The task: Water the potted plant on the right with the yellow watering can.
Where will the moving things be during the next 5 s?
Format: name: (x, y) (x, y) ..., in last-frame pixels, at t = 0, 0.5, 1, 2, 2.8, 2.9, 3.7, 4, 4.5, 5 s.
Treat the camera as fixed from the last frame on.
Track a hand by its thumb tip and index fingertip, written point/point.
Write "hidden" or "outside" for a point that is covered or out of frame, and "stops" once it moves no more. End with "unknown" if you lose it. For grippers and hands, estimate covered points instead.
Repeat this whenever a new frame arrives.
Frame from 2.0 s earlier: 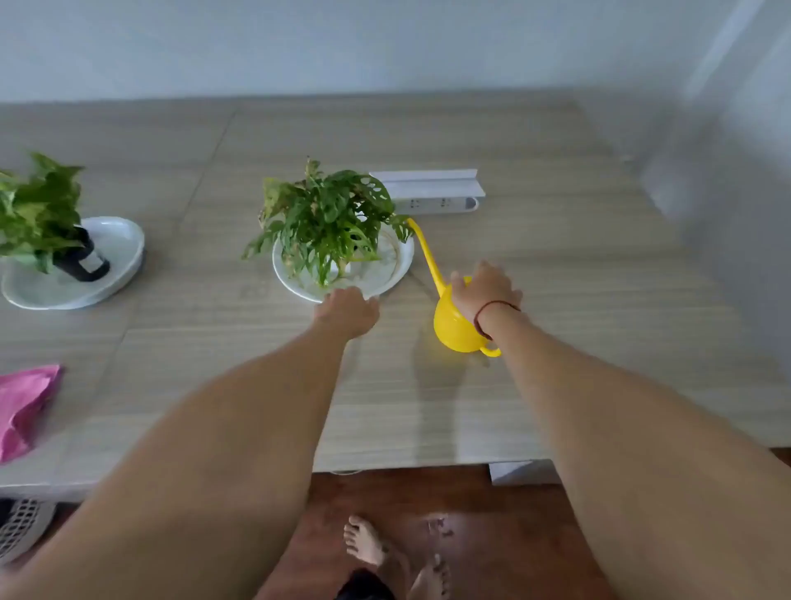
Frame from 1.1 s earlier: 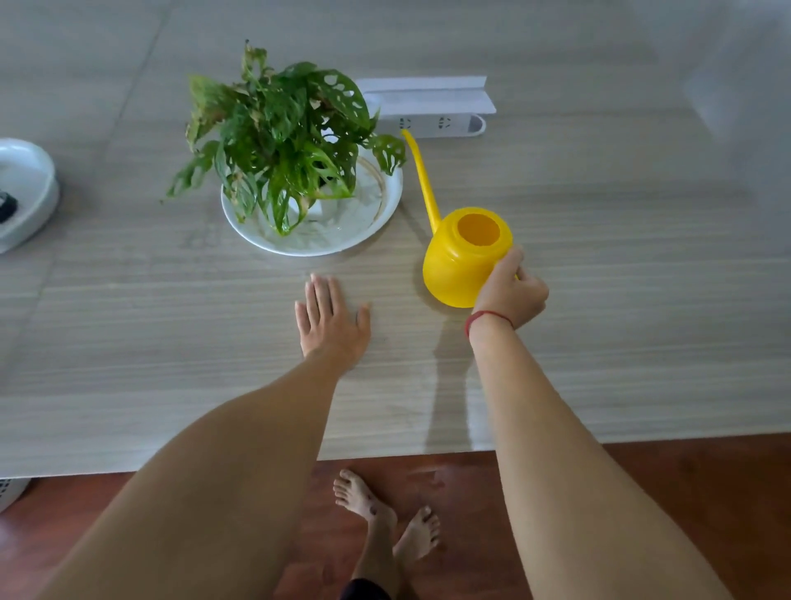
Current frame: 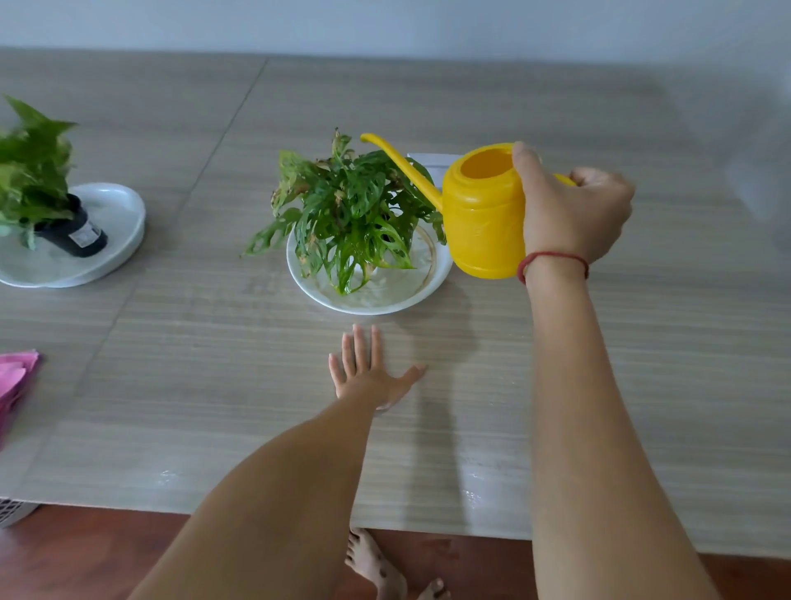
yellow watering can: (487, 213) (506, 210) (526, 212) (538, 212) (542, 213) (543, 217) (558, 212) (544, 208) (552, 223) (511, 199)
right hand: (521, 138)/(553, 198) (536, 126)/(588, 192) (560, 129)/(609, 193) (577, 122)/(620, 195) (582, 128)/(635, 193) (585, 131)/(633, 196) (599, 117)/(629, 171) (580, 110)/(621, 163) (592, 134)/(620, 183) (549, 105)/(582, 160)

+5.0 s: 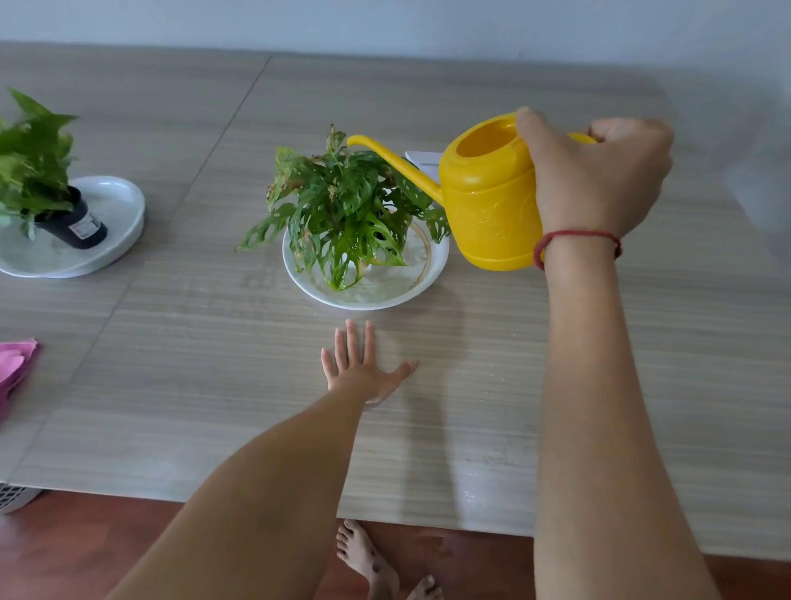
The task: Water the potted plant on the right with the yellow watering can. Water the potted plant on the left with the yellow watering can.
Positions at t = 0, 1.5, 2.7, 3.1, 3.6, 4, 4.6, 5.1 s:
yellow watering can: (493, 194) (523, 226) (463, 248) (342, 214) (100, 169) (63, 160) (61, 136) (41, 108)
left hand: (417, 362)/(366, 323) (418, 361)/(367, 323) (415, 361)/(367, 321) (315, 326)/(275, 307) (147, 312)/(98, 312) (135, 293)/(80, 299) (142, 291)/(91, 302) (141, 292)/(89, 304)
right hand: (532, 102)/(564, 157) (565, 145)/(617, 213) (507, 195)/(546, 270) (381, 150)/(416, 217) (121, 112)/(170, 155) (75, 114)/(119, 147) (53, 74)/(98, 111) (23, 37)/(70, 69)

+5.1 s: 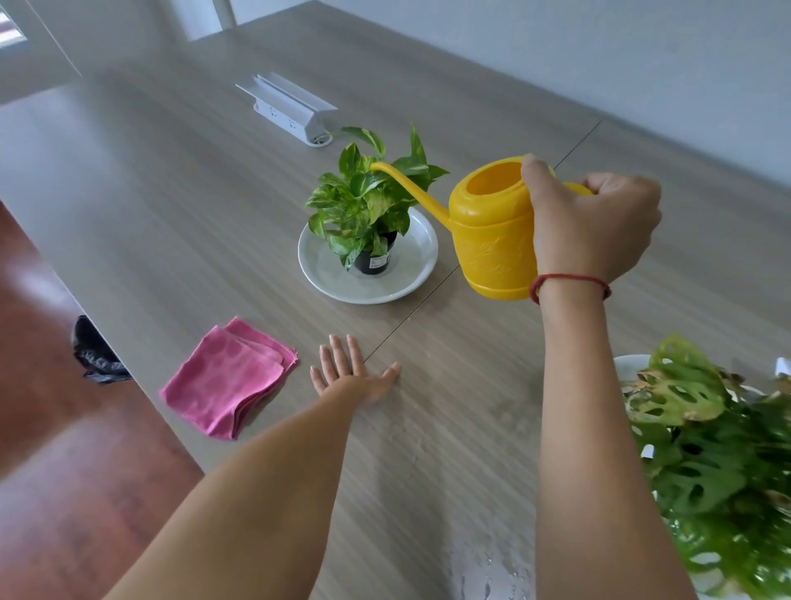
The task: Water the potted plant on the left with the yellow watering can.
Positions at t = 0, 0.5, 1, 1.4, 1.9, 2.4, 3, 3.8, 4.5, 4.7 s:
yellow watering can: (497, 230) (509, 228) (508, 222) (535, 230) (513, 223) (535, 230) (527, 228) (526, 234) (512, 247) (517, 242)
right hand: (536, 154)/(572, 216) (548, 148)/(591, 209) (549, 142)/(588, 200) (578, 145)/(615, 200) (552, 137)/(598, 197) (580, 145)/(620, 207) (569, 142)/(615, 199) (565, 150)/(610, 206) (550, 166)/(592, 225) (557, 160)/(596, 223)

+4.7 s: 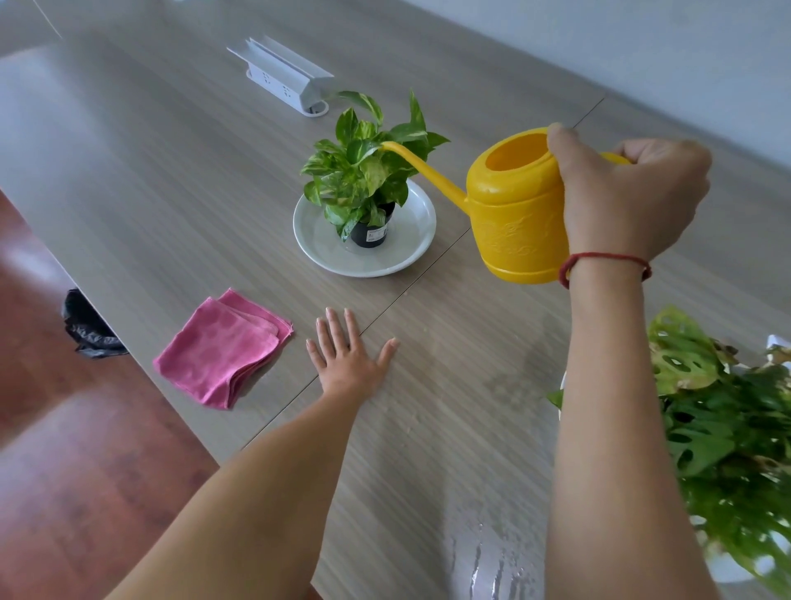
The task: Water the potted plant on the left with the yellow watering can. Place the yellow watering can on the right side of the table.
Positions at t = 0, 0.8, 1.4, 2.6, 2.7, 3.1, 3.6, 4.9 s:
yellow watering can: (519, 207) (516, 198) (513, 209) (517, 210) (511, 212) (487, 232) (656, 353) outside
left hand: (395, 338)/(345, 310) (395, 339)/(345, 310) (396, 339)/(345, 310) (396, 339)/(346, 310) (396, 339)/(346, 310) (396, 338)/(346, 309) (428, 342)/(410, 348) outside
right hand: (563, 118)/(601, 185) (566, 105)/(608, 181) (557, 118)/(602, 187) (561, 124)/(595, 196) (557, 131)/(589, 204) (537, 171)/(559, 251) (703, 267)/(720, 368) outside

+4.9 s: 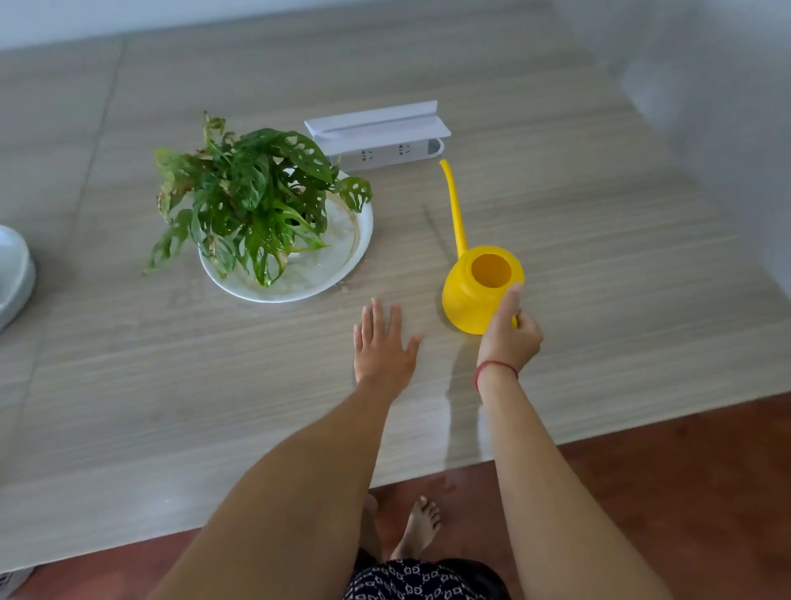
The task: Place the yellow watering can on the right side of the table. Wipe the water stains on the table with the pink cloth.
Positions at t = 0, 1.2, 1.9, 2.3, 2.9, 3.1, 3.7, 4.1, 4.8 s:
yellow watering can: (481, 289) hidden hidden (243, 353) stops
pink cloth: hidden outside outside outside (55, 422) (66, 406) (52, 403) (87, 353) (87, 357)
left hand: (414, 332)/(391, 302) outside outside outside outside outside outside outside outside
right hand: (518, 286)/(501, 326) outside/(3, 422) outside (10, 399)/(26, 388) outside/(23, 388) (10, 414)/(42, 377) outside/(2, 384) (45, 357)/(53, 322) (50, 366)/(49, 334)

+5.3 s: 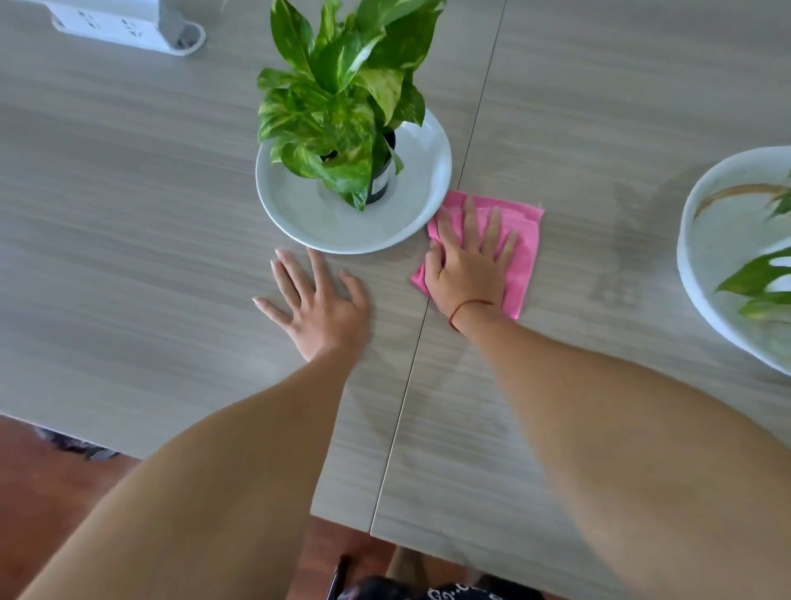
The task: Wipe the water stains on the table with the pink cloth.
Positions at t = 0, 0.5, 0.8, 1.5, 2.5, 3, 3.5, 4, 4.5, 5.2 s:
pink cloth: (480, 255) (487, 359) (430, 325) (530, 411) (589, 424) (508, 379) (671, 474) (600, 395) (758, 536) (740, 519)
left hand: (341, 276)/(308, 245) (293, 319)/(265, 287) (293, 320)/(264, 286) (378, 341)/(351, 307) (413, 359)/(385, 322) (410, 358)/(386, 319) (501, 369)/(480, 326) (498, 364)/(486, 321) (586, 414)/(579, 366) (609, 397)/(588, 362)
right hand: (435, 244)/(440, 209) (446, 360)/(437, 317) (382, 314)/(391, 274) (490, 414)/(483, 366) (549, 425)/(540, 372) (467, 376)/(473, 333) (631, 459)/(626, 406) (559, 384)/(570, 341) (723, 508)/(735, 455) (701, 514)/(689, 458)

